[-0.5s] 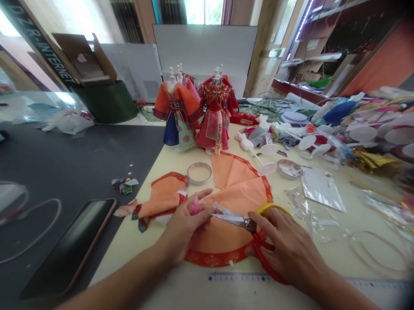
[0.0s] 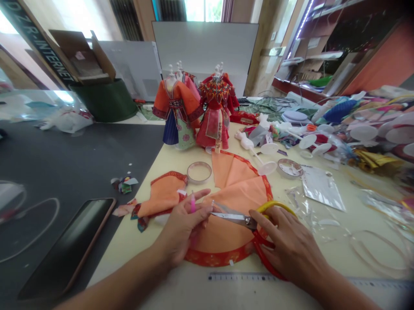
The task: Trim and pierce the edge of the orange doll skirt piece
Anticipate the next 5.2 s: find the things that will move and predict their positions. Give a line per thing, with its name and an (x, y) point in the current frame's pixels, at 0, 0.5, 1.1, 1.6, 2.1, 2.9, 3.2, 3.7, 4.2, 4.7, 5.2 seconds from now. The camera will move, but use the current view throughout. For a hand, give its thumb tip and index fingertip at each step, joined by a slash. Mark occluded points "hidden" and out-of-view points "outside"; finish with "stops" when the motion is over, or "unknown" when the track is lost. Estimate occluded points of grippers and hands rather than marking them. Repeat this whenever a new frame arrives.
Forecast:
red and yellow scissors: (252, 223) (251, 223) (254, 229) stops
right hand: (255, 235)/(251, 214) (254, 238)/(250, 215) (255, 244)/(249, 224) (255, 246)/(249, 225) (254, 246)/(249, 226) (253, 248)/(251, 225) (251, 256)/(250, 224) (251, 256)/(250, 224) (253, 249)/(249, 224) (257, 243)/(249, 223) (259, 241)/(250, 225)

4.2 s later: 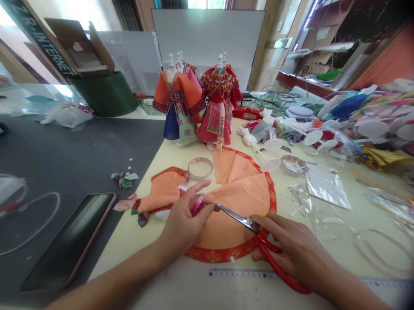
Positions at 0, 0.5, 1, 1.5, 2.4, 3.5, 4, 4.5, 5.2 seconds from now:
red and yellow scissors: (255, 226) (255, 227) (255, 227) (259, 224) (254, 227) (261, 227) (267, 218) (262, 223) (249, 229)
thin pink craft tool: (197, 206) (198, 206) (198, 206) (198, 206) (222, 235) (219, 236) (199, 216) (194, 212) (195, 214)
left hand: (214, 202)/(209, 182) (214, 204)/(209, 183) (214, 204)/(210, 184) (216, 204)/(210, 184) (245, 242)/(236, 207) (240, 241)/(241, 249) (224, 213)/(221, 221) (221, 209)/(217, 215) (221, 212)/(219, 214)
right hand: (255, 247)/(251, 221) (259, 240)/(251, 220) (262, 238)/(252, 223) (258, 240)/(254, 220) (245, 242)/(246, 213) (251, 242)/(253, 215) (278, 244)/(253, 211) (284, 274)/(249, 218) (242, 296)/(243, 222)

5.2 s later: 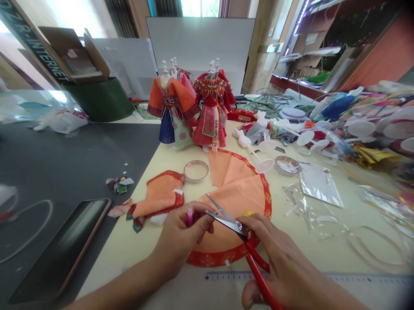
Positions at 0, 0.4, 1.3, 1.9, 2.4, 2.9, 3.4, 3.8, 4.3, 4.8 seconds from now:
left hand: (215, 214)/(213, 216) (215, 214)/(213, 218) (217, 216)/(213, 228) (213, 212)/(212, 214) (214, 213)/(213, 220) (214, 214)/(212, 225) (211, 209)/(210, 210) (213, 211)/(213, 213) (213, 212)/(212, 217) (212, 212)/(211, 221)
right hand: (237, 299)/(237, 223) (235, 290)/(237, 226) (240, 263)/(237, 228) (236, 279)/(239, 227) (239, 265)/(237, 228) (243, 254)/(237, 228) (239, 269)/(242, 225) (240, 267)/(239, 228) (242, 254)/(239, 229) (244, 249)/(239, 228)

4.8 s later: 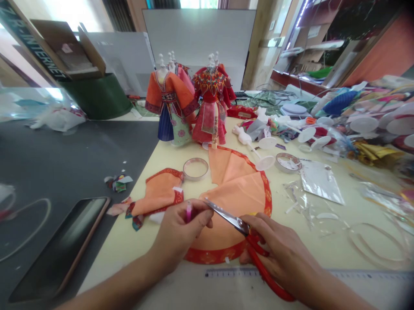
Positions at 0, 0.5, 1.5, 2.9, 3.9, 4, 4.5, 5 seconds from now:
thin pink craft tool: (188, 214) (187, 211) (187, 209) (190, 213) (184, 207) (185, 207) (185, 207) (184, 203)
left hand: (212, 210)/(211, 219) (210, 205)/(211, 203) (210, 205)/(211, 209) (213, 209)/(213, 215) (207, 203)/(206, 204) (207, 203)/(206, 205) (206, 204)/(206, 206) (206, 200)/(206, 205)
right hand: (244, 246)/(239, 225) (242, 250)/(244, 219) (240, 258)/(241, 222) (250, 241)/(241, 224) (241, 254)/(242, 224) (241, 254)/(241, 224) (244, 245)/(242, 223) (243, 242)/(243, 219)

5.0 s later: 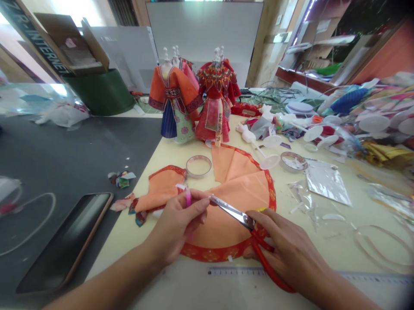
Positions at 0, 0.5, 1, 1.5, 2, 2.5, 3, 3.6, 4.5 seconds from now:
right hand: (247, 241)/(247, 218) (248, 240)/(247, 217) (246, 242)/(246, 218) (248, 239)/(247, 220) (250, 238)/(246, 220) (257, 235)/(247, 218) (256, 234)/(248, 219) (251, 237)/(249, 218) (249, 239)/(252, 215)

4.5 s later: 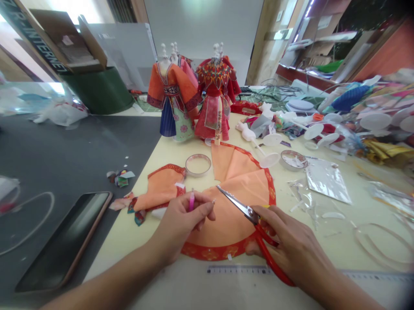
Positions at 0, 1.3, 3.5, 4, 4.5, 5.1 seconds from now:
red and yellow scissors: (254, 216) (234, 204) (223, 217) (197, 208) (195, 203) (203, 204)
thin pink craft tool: (191, 204) (198, 212) hidden hidden (273, 212) (257, 208)
left hand: (214, 202)/(211, 206) (226, 216)/(217, 216) (221, 217)/(213, 216) (199, 205)/(199, 209) (192, 200)/(200, 219) (194, 201)/(202, 219)
right hand: (248, 238)/(251, 214) (243, 230)/(240, 201) unknown

